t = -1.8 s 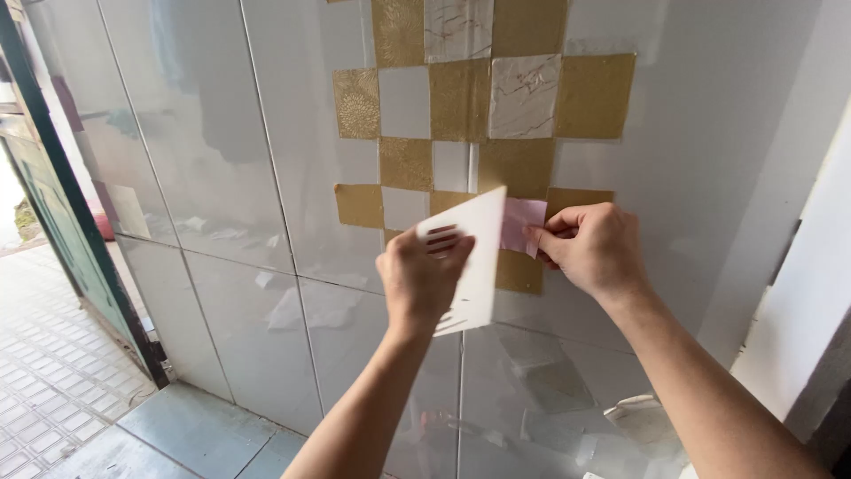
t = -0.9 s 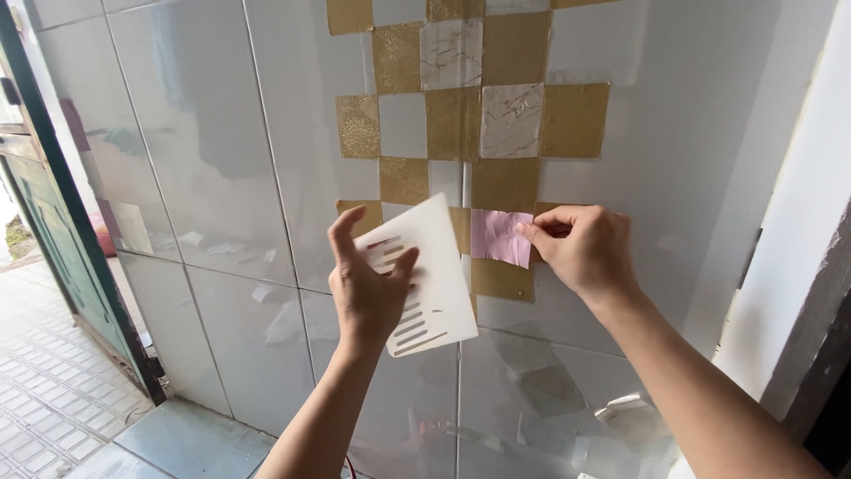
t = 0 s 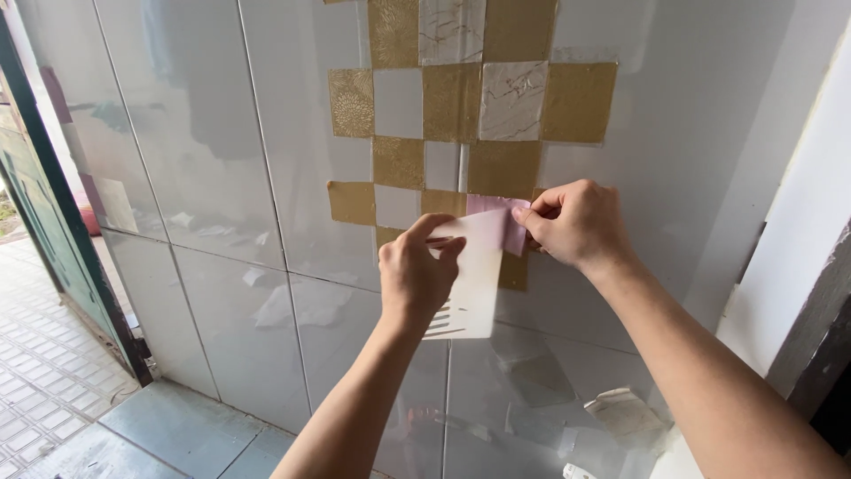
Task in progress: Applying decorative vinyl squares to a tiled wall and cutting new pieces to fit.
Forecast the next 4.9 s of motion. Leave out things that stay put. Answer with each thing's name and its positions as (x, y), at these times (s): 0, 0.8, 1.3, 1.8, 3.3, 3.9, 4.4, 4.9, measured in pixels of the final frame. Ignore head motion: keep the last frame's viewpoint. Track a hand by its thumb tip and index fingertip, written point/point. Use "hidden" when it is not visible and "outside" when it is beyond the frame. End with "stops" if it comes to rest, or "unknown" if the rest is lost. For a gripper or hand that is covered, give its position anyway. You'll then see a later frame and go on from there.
white slotted plastic scraper: (465, 277) (445, 277) (458, 273) (451, 285) (442, 277) (435, 262) (471, 269) (456, 266)
pink vinyl square: (503, 220) (504, 222) (505, 222) (500, 224) (501, 225) (505, 229) (523, 228) (511, 223)
left hand: (458, 240)/(452, 219) (429, 239)/(420, 224) (445, 237)/(437, 219) (440, 253)/(436, 238) (437, 245)/(432, 230) (428, 228)/(422, 211) (466, 234)/(460, 219) (446, 230)/(442, 218)

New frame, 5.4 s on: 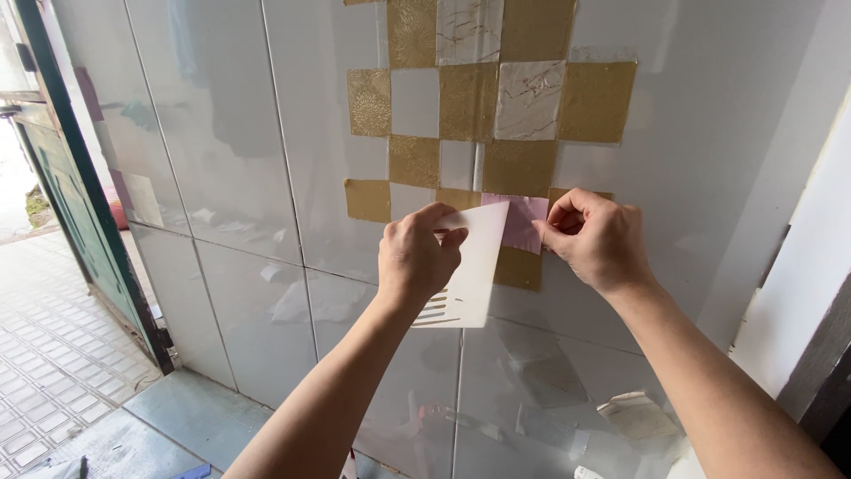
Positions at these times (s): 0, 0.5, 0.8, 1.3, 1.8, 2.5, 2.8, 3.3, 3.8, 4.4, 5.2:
white slotted plastic scraper: (465, 266) (470, 272) (503, 282) (504, 297) (481, 266) (506, 273) (512, 202) (451, 274) (459, 259) (469, 254) (518, 282)
left hand: (459, 233)/(456, 216) (464, 237)/(461, 223) (494, 246)/(488, 229) (504, 263)/(504, 251) (472, 231)/(465, 219) (505, 241)/(502, 221) (488, 221)/(507, 202) (506, 294)/(520, 263) (522, 283)/(537, 248) (536, 277)/(546, 241) (479, 298)/(492, 266)
right hand: (538, 220)/(552, 225) (541, 221)/(555, 219) (587, 214)/(593, 204) (580, 233)/(577, 205) (558, 261)/(552, 244) (557, 273)/(568, 240) (556, 270)/(569, 233) (556, 264)/(570, 228) (558, 264)/(573, 229) (575, 266)/(577, 231) (589, 272)/(569, 267)

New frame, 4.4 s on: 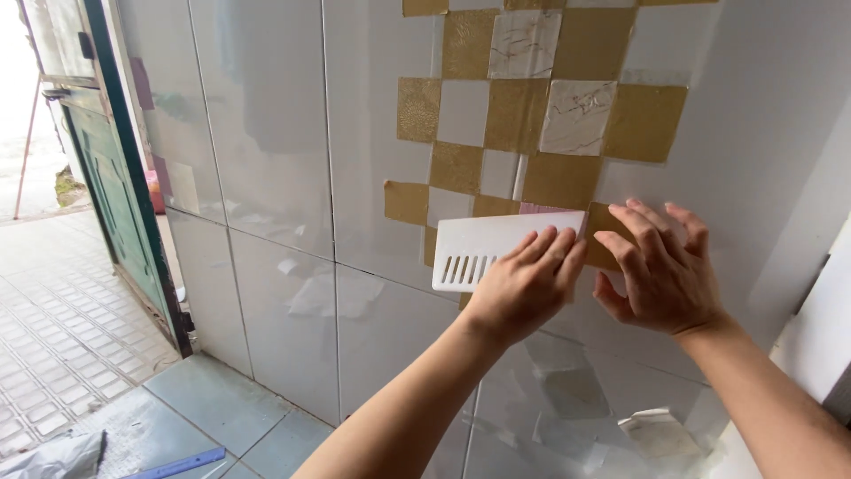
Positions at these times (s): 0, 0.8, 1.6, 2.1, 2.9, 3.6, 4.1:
white slotted plastic scraper: (499, 247) (546, 277) (568, 239) (563, 259) (554, 194) (573, 177) (565, 183)
left hand: (562, 274)/(576, 240) (506, 290)/(522, 260) (541, 273)/(550, 235) (528, 290)/(538, 258) (515, 171)/(514, 161) (532, 153)/(539, 134) (529, 162)/(529, 148)
right hand: (599, 267)/(605, 233) (616, 272)/(598, 266) (581, 289)/(574, 245) (575, 309)/(574, 268) (586, 187)/(588, 189) (604, 182)/(604, 166) (601, 188)/(596, 176)

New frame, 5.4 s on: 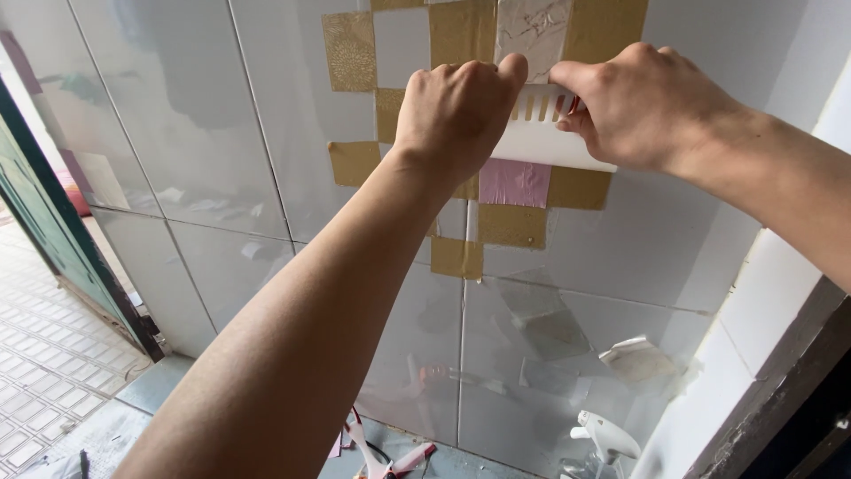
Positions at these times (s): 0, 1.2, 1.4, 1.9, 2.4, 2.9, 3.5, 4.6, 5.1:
white slotted plastic scraper: (539, 133) (526, 160) (527, 161) (525, 169) (510, 210) (366, 344) (344, 365) (276, 462) hidden
pink vinyl square: (515, 184) (515, 184) (515, 184) (515, 184) (515, 184) (515, 184) (515, 184) (504, 198) (428, 254)
left hand: (490, 99)/(492, 82) (484, 132)/(486, 122) (483, 134)/(484, 127) (483, 143)/(484, 132) (461, 183)/(467, 172) (326, 305)/(331, 301) (309, 329)/(310, 324) (253, 428)/(252, 426) unknown
right hand: (571, 113)/(571, 90) (558, 147)/(559, 131) (557, 146)/(559, 131) (556, 152)/(557, 138) (533, 198)/(549, 182) (530, 277)/(504, 207) (528, 235)/(522, 176) (551, 158)/(539, 160) (496, 262)/(480, 260)

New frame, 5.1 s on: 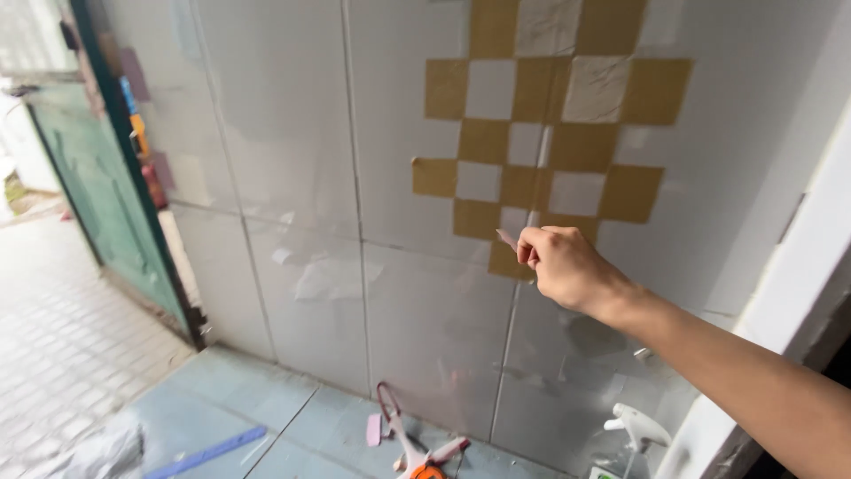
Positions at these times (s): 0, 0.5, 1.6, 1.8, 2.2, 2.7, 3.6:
pink vinyl square: (508, 239) (381, 387) outside outside outside outside outside
right hand: (544, 261)/(530, 259) (416, 383)/(414, 370) outside outside outside outside outside

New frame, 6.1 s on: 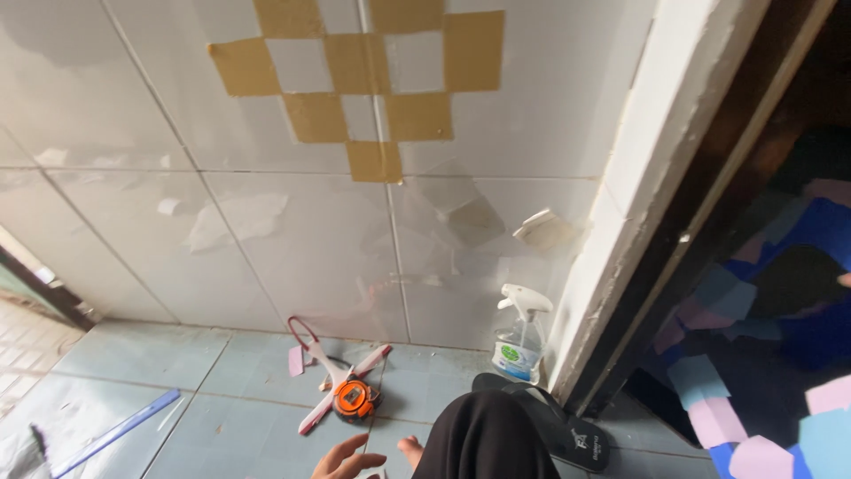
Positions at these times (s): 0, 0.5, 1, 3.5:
light blue vinyl square: hidden hidden outside (631, 343)

